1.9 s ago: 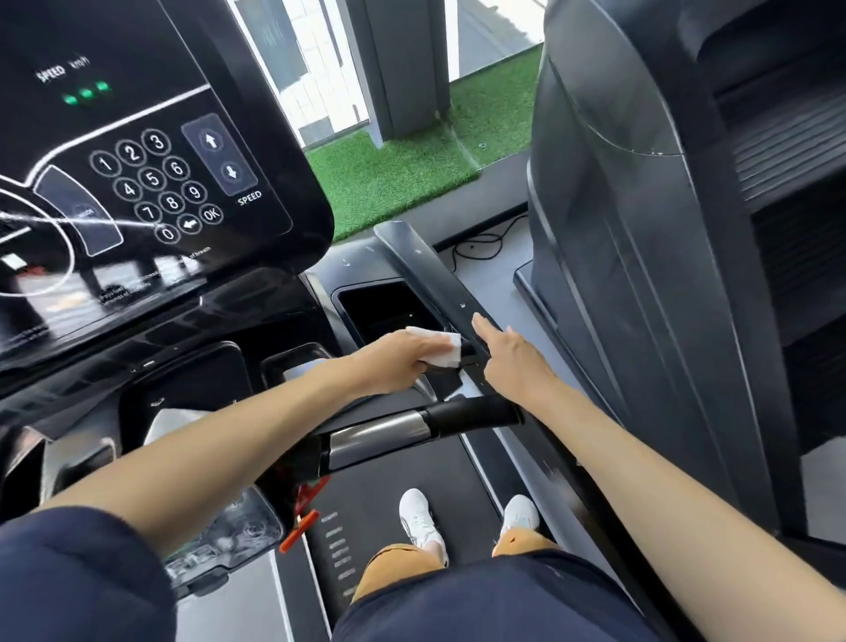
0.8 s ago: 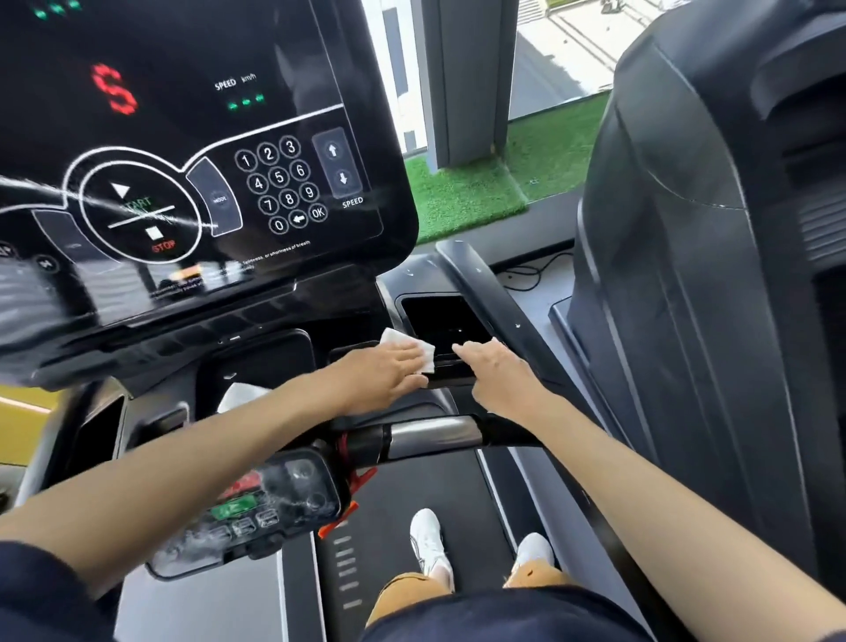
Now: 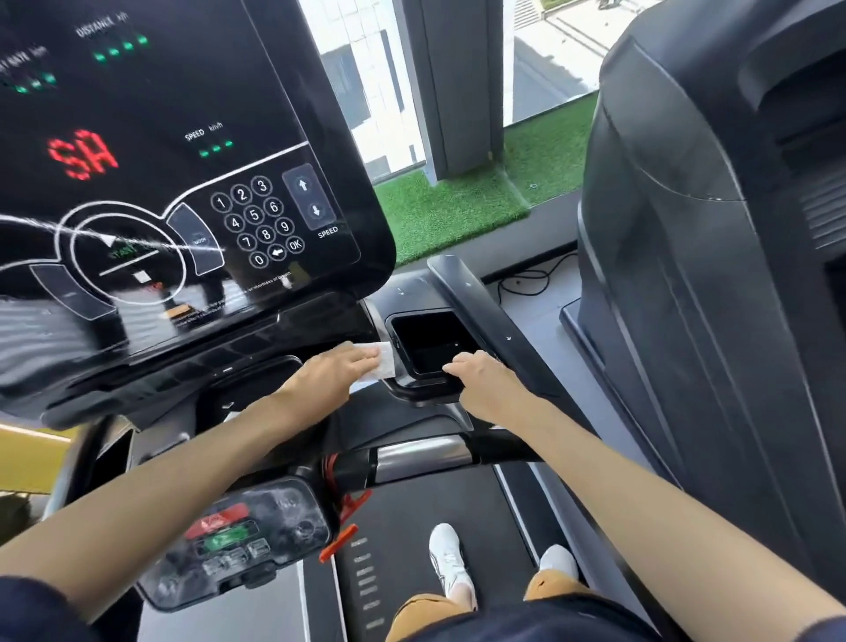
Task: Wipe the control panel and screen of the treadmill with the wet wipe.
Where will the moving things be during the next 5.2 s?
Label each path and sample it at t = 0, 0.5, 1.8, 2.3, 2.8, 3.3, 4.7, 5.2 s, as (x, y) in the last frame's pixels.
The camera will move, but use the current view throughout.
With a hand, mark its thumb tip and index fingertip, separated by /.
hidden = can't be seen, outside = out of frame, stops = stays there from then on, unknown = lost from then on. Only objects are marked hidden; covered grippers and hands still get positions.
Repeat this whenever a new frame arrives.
white wet wipe: (375, 361) (325, 348) (412, 362) (498, 363) (499, 368) (498, 357) (446, 410) (452, 417)
left hand: (323, 385)/(370, 368) (310, 376)/(324, 339) (383, 360)/(403, 357) (490, 361)/(475, 377) (483, 369)/(498, 372) (500, 372)/(502, 355) (411, 408)/(410, 408) (425, 408)/(429, 411)
right hand: (474, 386)/(448, 370) (452, 378)/(436, 371) (513, 371)/(487, 349) (547, 375)/(518, 348) (571, 370)/(544, 341) (509, 352)/(504, 340) (564, 403)/(538, 368) (522, 388)/(497, 352)

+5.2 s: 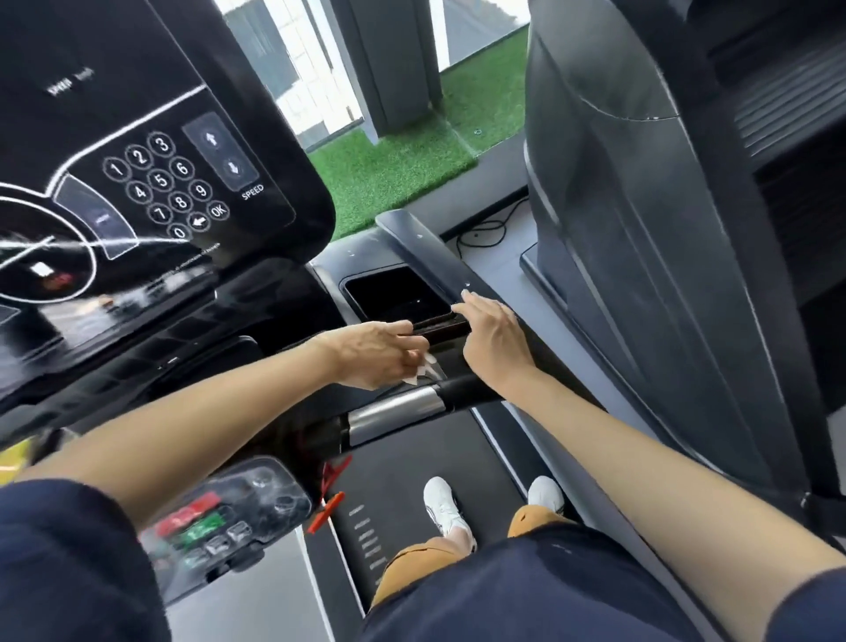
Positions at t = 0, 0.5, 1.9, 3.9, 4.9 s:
white wet wipe: (420, 372) (372, 375) hidden (497, 372) (508, 372)
left hand: (392, 367)/(397, 370) (338, 382)/(336, 382) (308, 427)/(311, 429) (508, 395)/(491, 363) (515, 409)/(503, 372)
right hand: (485, 330)/(456, 300) (441, 330)/(408, 303) (443, 372)/(408, 351) (571, 433)/(563, 412) (590, 439)/(560, 408)

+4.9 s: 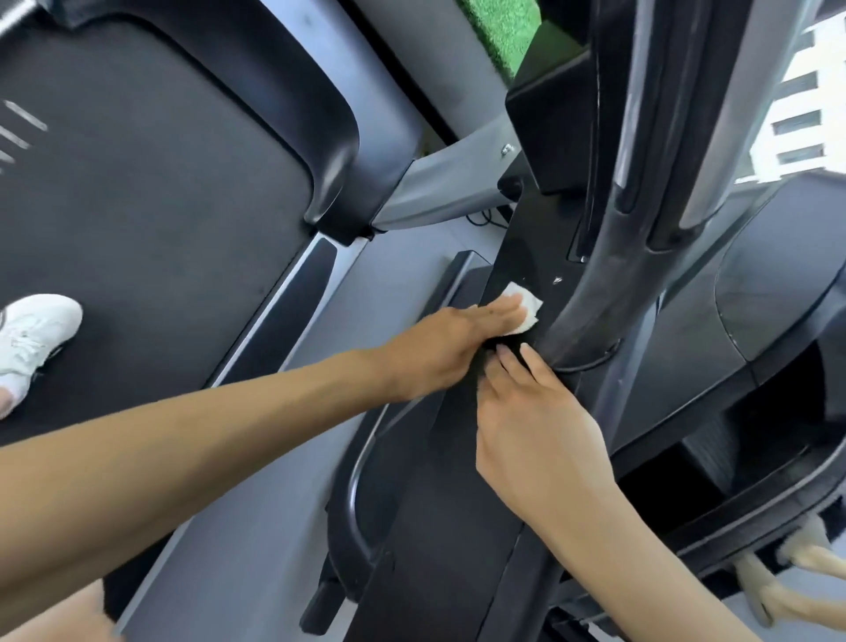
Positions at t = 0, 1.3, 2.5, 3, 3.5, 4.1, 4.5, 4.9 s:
white wet wipe: (522, 307) (547, 279) (527, 255) (554, 279) (523, 323) (485, 339) (473, 364) (477, 381)
left hand: (461, 336)/(516, 300) (514, 318)/(548, 278) (500, 290)/(518, 254) (511, 319)/(548, 301) (490, 358)/(515, 321) (485, 387)/(503, 344) (441, 408)/(471, 362) (435, 426)/(474, 380)
right hand: (494, 461)/(506, 401) (497, 450)/(510, 408) (490, 444)/(502, 387) (480, 411)/(489, 433) (494, 506)/(492, 454) (483, 504)/(466, 456) (487, 503)/(470, 452) (498, 503)/(492, 431)

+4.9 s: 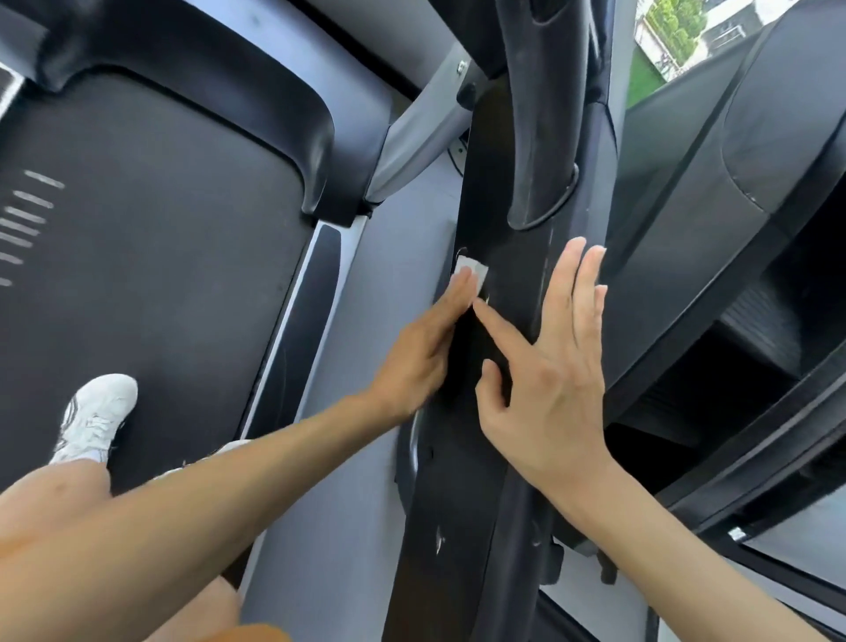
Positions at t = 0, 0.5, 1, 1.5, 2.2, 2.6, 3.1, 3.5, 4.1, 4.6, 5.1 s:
white wet wipe: (471, 274) (465, 258) (479, 246) (498, 318) (458, 276) (487, 252) (515, 240) (539, 259) (491, 417) (481, 458) (458, 460)
left hand: (444, 328)/(467, 272) (441, 313)/(466, 256) (494, 277)/(505, 248) (486, 377)/(499, 332) (475, 285)/(478, 272) (494, 281)/(495, 253) (509, 285)/(523, 232) (520, 319)/(538, 264) (460, 476)/(492, 419) (466, 538)/(509, 488) (449, 526)/(465, 462)
right hand: (504, 358)/(483, 296) (512, 355)/(487, 314) (470, 455)/(512, 388) (487, 468)/(486, 418) (500, 472)/(570, 397) (499, 478)/(566, 397) (499, 483)/(566, 396) (493, 476)/(566, 393) (524, 452)/(569, 388) (516, 457)/(567, 388) (513, 459)/(567, 389)

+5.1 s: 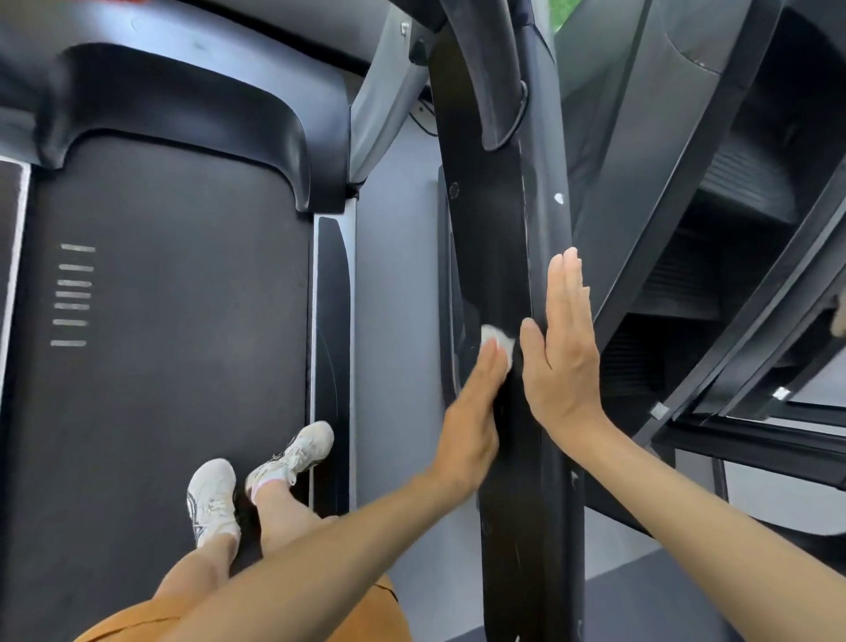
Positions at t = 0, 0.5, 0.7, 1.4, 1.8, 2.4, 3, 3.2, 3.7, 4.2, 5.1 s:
white wet wipe: (497, 344) (483, 347) (460, 269) (393, 355) (435, 347) (419, 348) (476, 194) (497, 322) (500, 198) (491, 346) (494, 227)
left hand: (504, 393)/(503, 343) (478, 398)/(485, 350) (464, 308)/(460, 267) (375, 361)/(399, 344) (423, 349)/(442, 313) (406, 345)/(413, 335) (461, 203)/(472, 200) (489, 328)/(495, 334) (494, 195)/(496, 192) (501, 344)/(498, 340) (498, 225)/(493, 228)
right hand: (535, 316)/(561, 256) (546, 332)/(565, 257) (547, 333)/(563, 256) (509, 343)/(523, 271) (441, 346)/(449, 342) (465, 377)/(479, 339) (506, 344)/(527, 293) (508, 340)/(528, 293) (512, 344)/(527, 299) (511, 343)/(524, 302) (538, 370)/(519, 352)

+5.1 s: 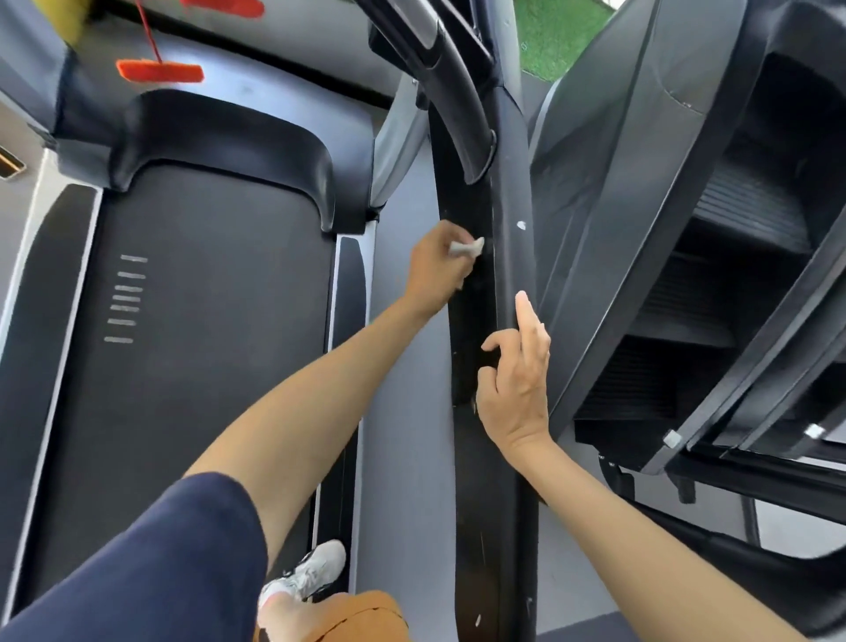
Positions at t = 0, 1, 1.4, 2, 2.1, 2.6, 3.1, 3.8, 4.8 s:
white wet wipe: (469, 248) (455, 430) (456, 381) (466, 410) (470, 452) (470, 474) (475, 436) (483, 359) (481, 399)
left hand: (474, 246)/(468, 248) (452, 431)/(456, 435) (454, 384)/(456, 386) (472, 403)/(466, 428) (478, 443)/(477, 467) (477, 466)/(482, 479) (479, 435)/(485, 450) (484, 360)/(492, 367) (475, 404)/(482, 399)
right hand: (499, 370)/(484, 354) (510, 354)/(496, 323) (517, 355)/(516, 311) (513, 478)/(518, 432) (509, 479)/(517, 433) (519, 476)/(527, 433) (517, 474)/(528, 433) (524, 483)/(529, 434) (530, 478)/(533, 436)

